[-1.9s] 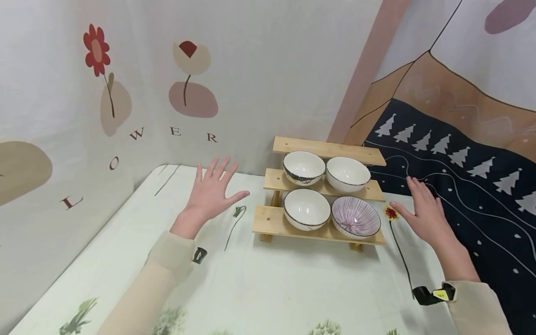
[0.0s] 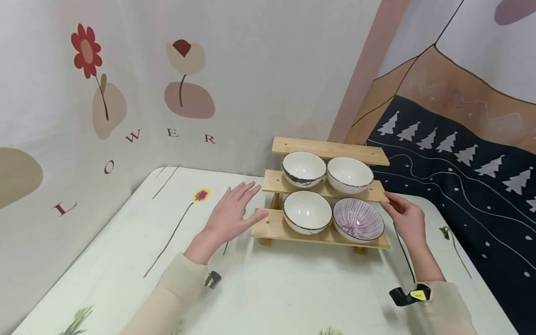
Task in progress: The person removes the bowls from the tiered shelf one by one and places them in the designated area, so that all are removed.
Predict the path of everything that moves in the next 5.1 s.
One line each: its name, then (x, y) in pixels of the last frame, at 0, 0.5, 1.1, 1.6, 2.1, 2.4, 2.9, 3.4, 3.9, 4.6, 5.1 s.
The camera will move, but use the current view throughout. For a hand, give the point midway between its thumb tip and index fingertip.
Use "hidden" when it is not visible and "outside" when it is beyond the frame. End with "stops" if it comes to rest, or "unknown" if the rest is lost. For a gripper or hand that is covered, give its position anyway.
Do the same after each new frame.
left hand: (255, 200) (258, 202) (264, 201) (279, 206) (284, 206) (285, 206) (287, 205) (287, 205) (284, 203) (282, 205) (277, 207)

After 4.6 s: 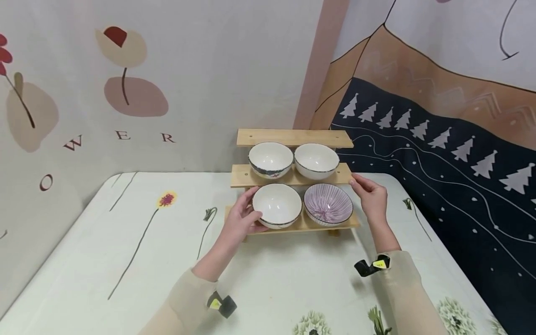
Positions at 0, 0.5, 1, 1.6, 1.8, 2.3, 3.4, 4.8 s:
white bowl with dark rim: (276, 206) (272, 210) (265, 210) (251, 210) (247, 210) (238, 207) (214, 197) (200, 182)
left hand: (253, 201) (247, 203) (239, 205) (224, 205) (221, 204) (210, 202) (184, 193) (170, 183)

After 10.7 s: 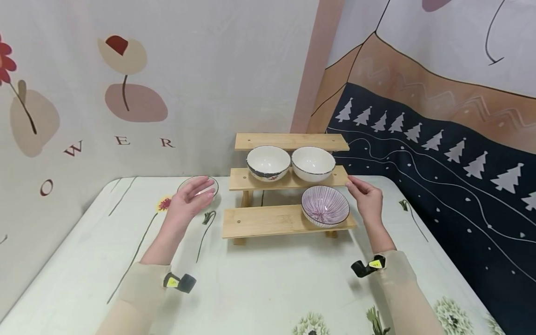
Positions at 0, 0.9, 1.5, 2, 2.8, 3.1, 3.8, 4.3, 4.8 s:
left hand: (203, 186) (235, 191) (259, 198) (273, 201) (289, 206) (294, 207) (301, 207) stops

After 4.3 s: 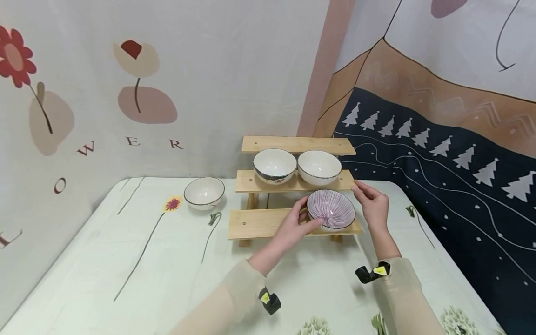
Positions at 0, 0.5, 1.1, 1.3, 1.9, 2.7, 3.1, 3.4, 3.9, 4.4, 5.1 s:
purple striped bowl: (331, 210) (332, 211) (331, 210) (331, 210) (331, 211) (327, 212) (322, 212) (316, 211) (308, 211) (298, 212) (282, 214)
left hand: (309, 208) (309, 207) (309, 207) (309, 207) (308, 207) (303, 207) (297, 207) (292, 205) (284, 204) (273, 206) (256, 208)

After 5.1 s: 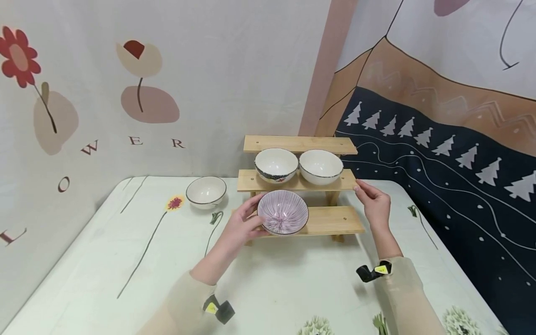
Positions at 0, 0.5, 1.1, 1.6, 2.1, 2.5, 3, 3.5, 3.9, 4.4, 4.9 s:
purple striped bowl: (283, 213) (265, 213) (246, 209) (231, 206) (215, 196) (199, 189) (182, 181) (168, 175) (164, 178) (161, 185) (159, 192)
left hand: (257, 207) (238, 209) (219, 205) (205, 202) (190, 194) (173, 188) (157, 182) (143, 176) (140, 180) (136, 187) (136, 194)

